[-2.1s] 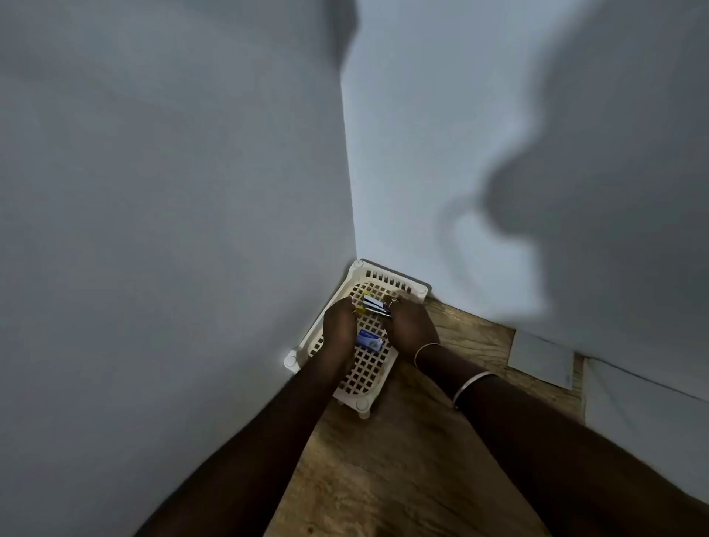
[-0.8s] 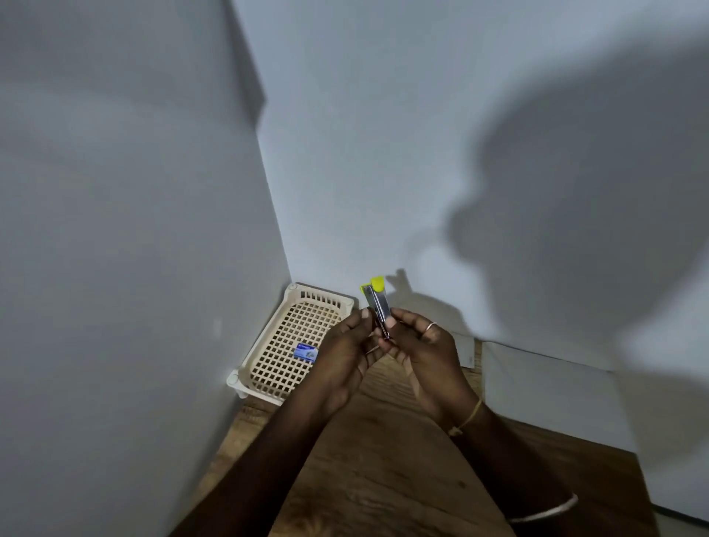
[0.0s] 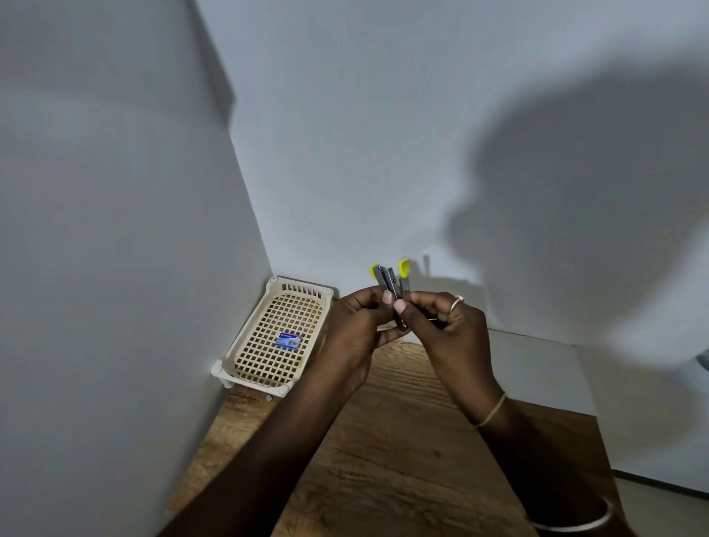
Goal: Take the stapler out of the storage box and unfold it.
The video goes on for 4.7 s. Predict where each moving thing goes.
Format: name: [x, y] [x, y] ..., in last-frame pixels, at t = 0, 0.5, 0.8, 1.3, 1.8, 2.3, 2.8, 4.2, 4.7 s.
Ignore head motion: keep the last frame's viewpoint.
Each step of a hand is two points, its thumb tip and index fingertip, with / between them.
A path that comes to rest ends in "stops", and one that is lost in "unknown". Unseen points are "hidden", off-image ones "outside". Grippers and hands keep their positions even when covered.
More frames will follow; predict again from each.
metal stapler with yellow tips: [392, 288] [411, 302] [421, 299] [426, 299] [429, 298] [415, 270] [410, 263] [418, 307] [417, 302]
left hand: [396, 305]/[404, 304] [401, 302]/[410, 284] [402, 293]/[408, 275] [408, 286]/[417, 271] [412, 283]/[421, 279] [394, 255]/[399, 247] [392, 250]/[390, 242] [411, 292]/[432, 289] [411, 284]/[430, 284]
right hand: [401, 304]/[402, 297] [429, 307]/[438, 295] [433, 313]/[442, 301] [397, 253]/[403, 244] [407, 247]/[406, 251] [457, 250]/[457, 240] [462, 284]/[460, 272] [408, 258]/[397, 247] [436, 239]/[424, 229]

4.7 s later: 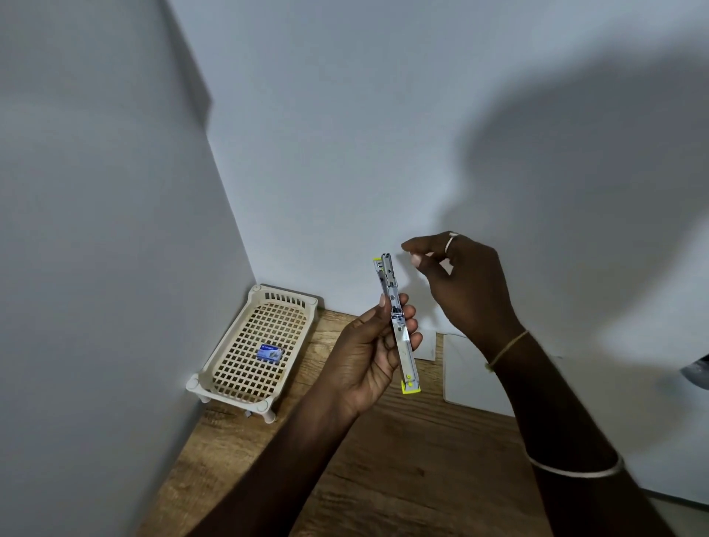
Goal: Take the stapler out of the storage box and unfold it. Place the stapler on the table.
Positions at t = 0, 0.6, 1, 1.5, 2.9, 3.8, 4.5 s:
metal stapler with yellow tips: [398, 320] [402, 319] [405, 322] [394, 318] [407, 326] [394, 474] [393, 493]
left hand: [391, 302]/[412, 301] [398, 300]/[419, 299] [401, 302]/[421, 302] [393, 298]/[411, 297] [397, 309]/[407, 304] [368, 452]/[362, 459] [361, 469]/[348, 493]
right hand: [418, 255]/[406, 244] [413, 264]/[398, 256] [406, 275]/[398, 277] [405, 298]/[405, 297] [426, 361]/[423, 350] [426, 493]/[428, 486] [429, 512]/[427, 502]

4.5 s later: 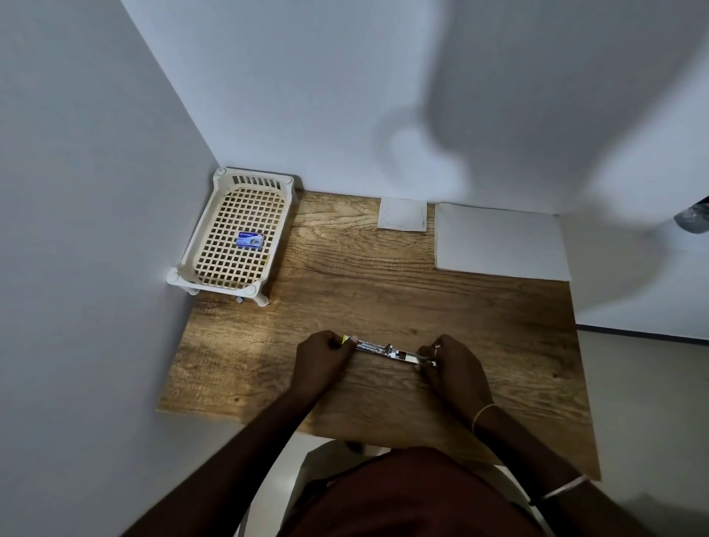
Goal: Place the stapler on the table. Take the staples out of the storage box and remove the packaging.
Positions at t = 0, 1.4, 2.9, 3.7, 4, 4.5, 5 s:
small blue staple box: [249, 240] [249, 240] [249, 235] [337, 230] [370, 247] [370, 238] [363, 231]
left hand: [356, 334]/[347, 354] [328, 329]/[320, 332] [228, 248]/[231, 228] [330, 231]/[326, 219] [363, 251]/[358, 238] [361, 238]/[358, 229] [356, 231]/[355, 222]
right hand: [422, 361]/[420, 354] [417, 335]/[425, 325] [258, 244]/[262, 227] [348, 244]/[368, 220] [377, 259]/[403, 238] [382, 256]/[402, 233] [386, 253]/[390, 228]

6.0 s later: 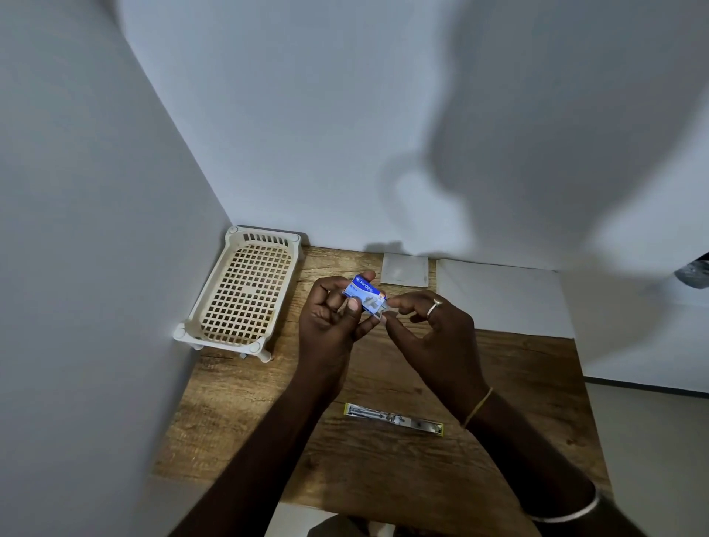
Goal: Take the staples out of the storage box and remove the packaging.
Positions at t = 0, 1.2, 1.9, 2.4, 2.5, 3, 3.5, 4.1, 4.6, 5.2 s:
small blue staple box: [364, 296] [361, 303] [358, 302] [354, 303] [354, 302] [358, 305] [360, 308] [358, 302] [332, 290] [257, 289]
small strip of staples: hidden [383, 318] [387, 320] [385, 327] [382, 330] [378, 332] [376, 339] [368, 336] [352, 312] [261, 300]
left hand: [358, 298]/[353, 284] [353, 304]/[352, 296] [348, 303]/[349, 294] [344, 303]/[347, 293] [344, 303]/[348, 294] [346, 303]/[351, 295] [349, 304]/[351, 298] [352, 300]/[358, 297] [329, 297]/[320, 282] [256, 292]/[250, 284]
right hand: [390, 315]/[390, 301] [387, 329]/[391, 324] [387, 328]/[395, 326] [385, 339]/[385, 329] [383, 341]/[384, 330] [381, 340]/[385, 330] [379, 344]/[377, 326] [371, 341]/[369, 317] [354, 316]/[353, 307] [261, 305]/[263, 302]

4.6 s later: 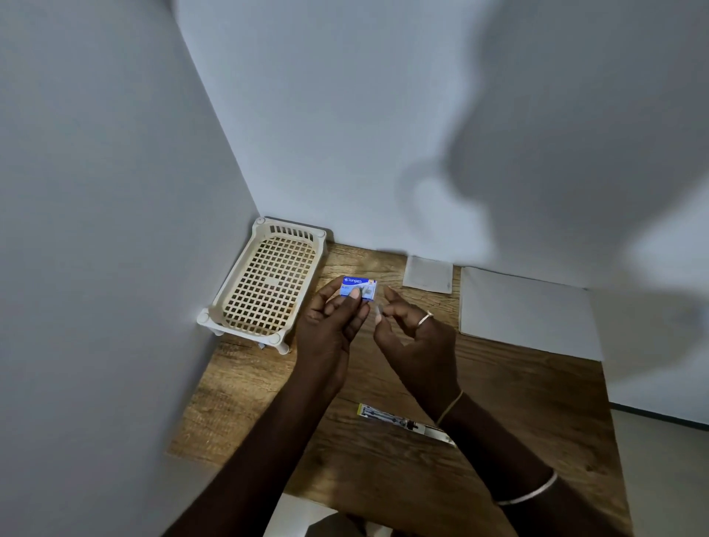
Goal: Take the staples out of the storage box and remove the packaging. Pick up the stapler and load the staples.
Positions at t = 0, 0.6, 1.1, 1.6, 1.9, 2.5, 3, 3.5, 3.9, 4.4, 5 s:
metal stapler with yellow tips: [408, 424] [408, 424] [408, 424] [408, 424] [408, 424] [404, 422] [393, 423] [394, 424] [397, 411] [410, 343] [417, 316]
small blue staple box: [358, 289] [279, 280] [269, 292] stops
small strip of staples: [380, 313] [288, 292] [274, 298] [289, 296] [324, 331] [409, 417] [397, 427] [395, 431] [399, 414] [415, 343] [456, 258]
left hand: [357, 296]/[348, 280] [282, 284]/[277, 275] [269, 294]/[269, 289] [261, 295]/[258, 284] [308, 306]/[309, 294] [386, 436]/[393, 391] [383, 424]/[392, 399] [382, 420]/[392, 399] [382, 412]/[383, 363] [401, 345]/[408, 330] [406, 303]/[419, 297]
right hand: [381, 318]/[381, 309] [287, 298]/[289, 294] [273, 302]/[279, 310] [288, 297]/[295, 300] [358, 334]/[361, 332] [410, 431]/[412, 422] [399, 437]/[400, 428] [398, 438]/[403, 435] [398, 423]/[401, 418] [413, 348]/[417, 345] [456, 273]/[458, 269]

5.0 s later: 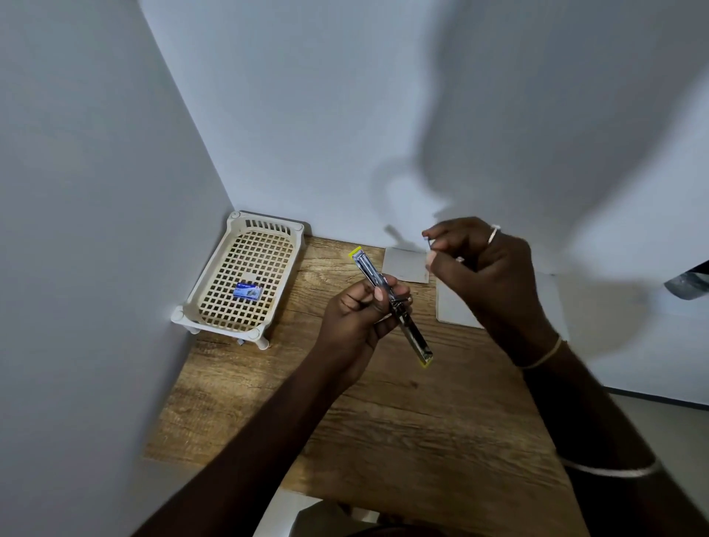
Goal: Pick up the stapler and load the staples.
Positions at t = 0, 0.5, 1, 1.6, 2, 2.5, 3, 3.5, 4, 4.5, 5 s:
metal stapler with yellow tips: [394, 306] [396, 308] [391, 310] [395, 318] [393, 328] [394, 328] [398, 331] [391, 328] [392, 331] [384, 336] [384, 336]
small strip of staples: [430, 244] [389, 263] [384, 280] [384, 285] [383, 288] [386, 295] [387, 300] [386, 301] [386, 302] stops
left hand: [384, 291]/[396, 284] [390, 291]/[401, 284] [396, 300]/[397, 290] [392, 299]/[395, 290] [392, 303]/[393, 291] [398, 314]/[399, 304] [398, 313]/[398, 299] [397, 315]/[399, 300] [393, 314]/[395, 307] [389, 316]/[396, 315] [389, 318]/[398, 314]
right hand: [430, 259]/[432, 255] [390, 274]/[396, 274] [386, 284]/[390, 280] [389, 290]/[391, 290] [390, 293]/[390, 294] [390, 305]/[396, 300] [390, 305]/[395, 303] [386, 310]/[397, 306] [388, 311]/[393, 308] [390, 308]/[393, 314] [383, 316]/[379, 303]

